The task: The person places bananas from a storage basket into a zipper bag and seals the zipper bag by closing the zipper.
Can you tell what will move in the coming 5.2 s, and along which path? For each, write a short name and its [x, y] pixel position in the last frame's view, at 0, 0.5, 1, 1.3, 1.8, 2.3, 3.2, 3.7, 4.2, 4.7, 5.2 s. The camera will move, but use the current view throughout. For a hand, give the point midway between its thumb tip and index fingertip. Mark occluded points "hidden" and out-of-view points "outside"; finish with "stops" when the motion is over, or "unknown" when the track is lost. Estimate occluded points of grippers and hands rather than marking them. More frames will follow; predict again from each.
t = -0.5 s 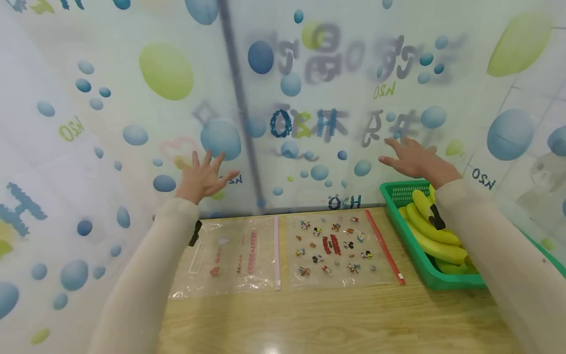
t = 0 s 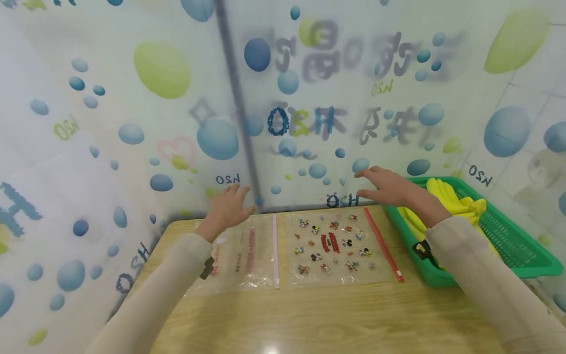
clear zipper bag with pink zipper: [235, 256] [235, 256] [228, 255] [229, 253] [242, 252] [264, 252] [274, 256] [285, 256] [294, 262] [293, 262] [288, 258]
left hand: [248, 198] [268, 247] [268, 253] [266, 248] [274, 238] [292, 239] [305, 242] [299, 236] [290, 241] [272, 227] [273, 232]
right hand: [352, 185] [336, 225] [331, 237] [328, 240] [317, 244] [303, 237] [301, 241] [306, 242] [304, 247] [315, 248] [309, 248]

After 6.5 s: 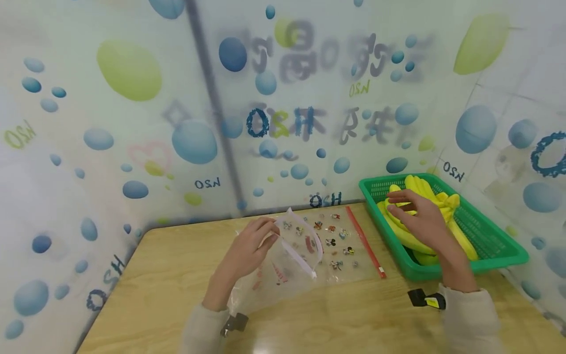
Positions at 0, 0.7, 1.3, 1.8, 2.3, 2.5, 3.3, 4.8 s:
bunch of yellow bananas: [407, 211] [407, 211] [416, 213] [414, 215] [415, 214] [417, 211] [372, 205] [295, 249]

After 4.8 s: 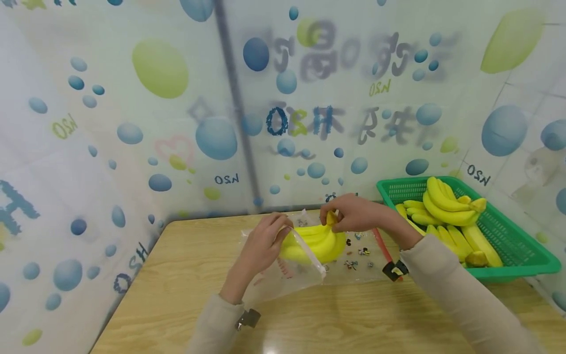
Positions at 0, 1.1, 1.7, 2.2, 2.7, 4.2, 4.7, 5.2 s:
clear zipper bag with pink zipper: [283, 262] [263, 262] stops
bunch of yellow bananas: [311, 244] [283, 259] [267, 268] [257, 273] stops
bunch of yellow bananas: [449, 203] [449, 203] [449, 203] [449, 203] [449, 203] hidden hidden [439, 188]
left hand: [286, 229] [280, 218] [277, 216] [276, 215] [273, 217] stops
right hand: [324, 229] [291, 243] [277, 253] [276, 255] [284, 245] unknown

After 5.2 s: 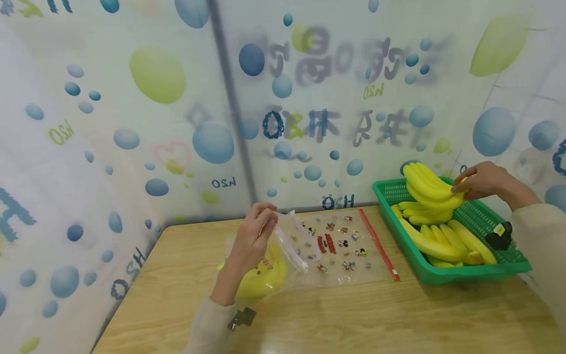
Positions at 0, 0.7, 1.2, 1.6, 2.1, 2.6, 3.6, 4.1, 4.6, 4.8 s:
bunch of yellow bananas: [432, 188] [379, 188] [345, 224] [327, 240] [313, 244] [302, 249] [276, 251] [269, 250] stops
right hand: [447, 186] [395, 179] [360, 201] [339, 216] [324, 223] [306, 227] [278, 239] [275, 240] stops

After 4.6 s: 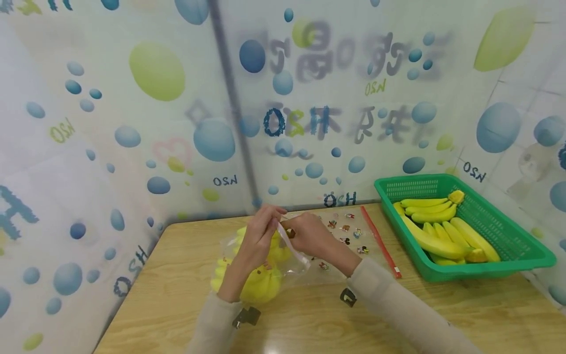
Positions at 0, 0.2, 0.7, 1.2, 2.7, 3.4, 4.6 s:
single yellow banana: [429, 242] [429, 242] [429, 242] [429, 242] [430, 240] [420, 234] [422, 230]
right hand: [275, 237] [274, 235] [278, 238] [285, 234] [447, 248] [437, 257] [432, 235]

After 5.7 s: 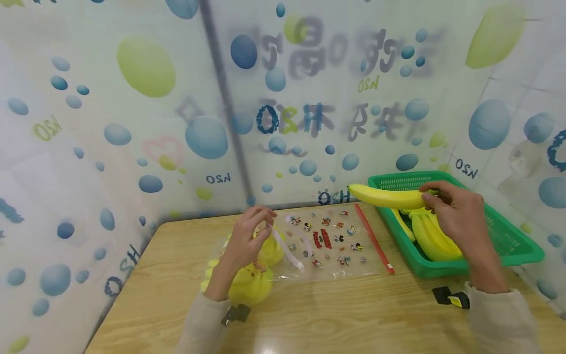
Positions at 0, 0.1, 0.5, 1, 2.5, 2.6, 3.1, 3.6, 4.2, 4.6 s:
single yellow banana: [389, 199] [379, 201] [343, 205] [323, 212] [280, 239] [276, 241] [266, 242] [262, 242] [261, 242] hidden
left hand: [265, 228] [266, 227] [264, 225] [262, 222] [262, 219] [262, 219] [263, 218] [262, 216] [264, 217] [255, 214]
right hand: [418, 192] [407, 193] [371, 194] [348, 194] [291, 224] [284, 227] [268, 230] [262, 235] [268, 235] [281, 234]

